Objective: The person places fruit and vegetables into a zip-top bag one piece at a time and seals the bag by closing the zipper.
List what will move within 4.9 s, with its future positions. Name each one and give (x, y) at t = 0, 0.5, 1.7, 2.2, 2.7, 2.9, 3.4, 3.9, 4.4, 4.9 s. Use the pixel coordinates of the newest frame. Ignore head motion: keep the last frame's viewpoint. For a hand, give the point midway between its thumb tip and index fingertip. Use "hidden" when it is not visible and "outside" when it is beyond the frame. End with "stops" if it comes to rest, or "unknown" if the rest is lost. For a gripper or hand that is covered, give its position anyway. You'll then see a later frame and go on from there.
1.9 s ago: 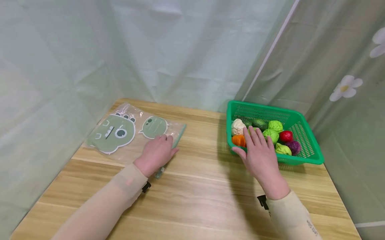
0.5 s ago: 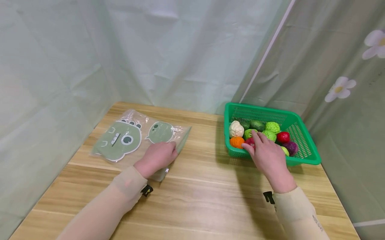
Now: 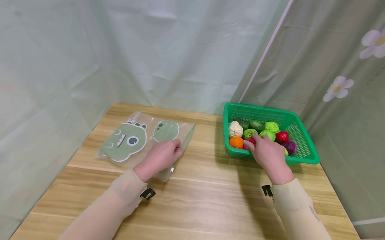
clear zip-top bag with green cartoon print: (146, 142) (151, 142) (157, 143) (159, 142) (160, 142) (160, 143) (164, 143) (170, 144) (173, 146) (173, 146)
pinkish-red round fruit: (250, 143) (251, 142) (250, 133) (227, 130) (210, 134) (210, 136) (208, 141) (203, 144) hidden hidden
left hand: (171, 151) (175, 150) (181, 151) (184, 153) (185, 154) (186, 152) (187, 148) (189, 144) (185, 138) (185, 137)
right hand: (241, 139) (240, 141) (241, 131) (220, 129) (204, 132) (204, 134) (203, 138) (200, 140) (210, 139) (226, 134)

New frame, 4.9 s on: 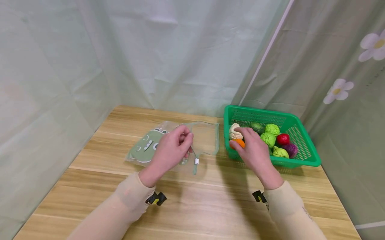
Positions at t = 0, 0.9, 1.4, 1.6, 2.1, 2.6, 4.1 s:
clear zip-top bag with green cartoon print: (174, 147) (175, 147) (177, 146) (176, 146) (176, 146) (176, 143) (181, 134)
orange: (238, 144) (236, 144) (237, 144) (237, 144) (236, 143) (236, 144) (239, 126)
left hand: (186, 139) (185, 136) (185, 136) (185, 135) (185, 134) (184, 133) (190, 126)
right hand: (227, 136) (231, 141) (231, 144) (230, 144) (229, 144) (229, 144) (235, 127)

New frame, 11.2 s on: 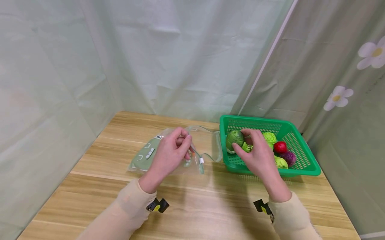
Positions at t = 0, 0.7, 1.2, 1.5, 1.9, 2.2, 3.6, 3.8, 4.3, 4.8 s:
dark green round vegetable: (235, 140) (216, 144) (212, 147) (200, 151) stops
right hand: (231, 139) (212, 142) (206, 145) (208, 146) (229, 145) (244, 146) (271, 162) stops

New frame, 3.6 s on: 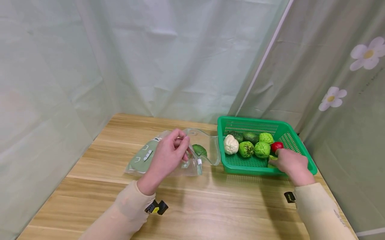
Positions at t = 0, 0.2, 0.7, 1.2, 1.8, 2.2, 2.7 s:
yellow-green chayote: (273, 159) (273, 160) (272, 160) (273, 159) (274, 156) (272, 152) (258, 144)
right hand: (268, 162) (268, 164) (267, 165) (269, 164) (269, 157) (266, 152) (252, 145)

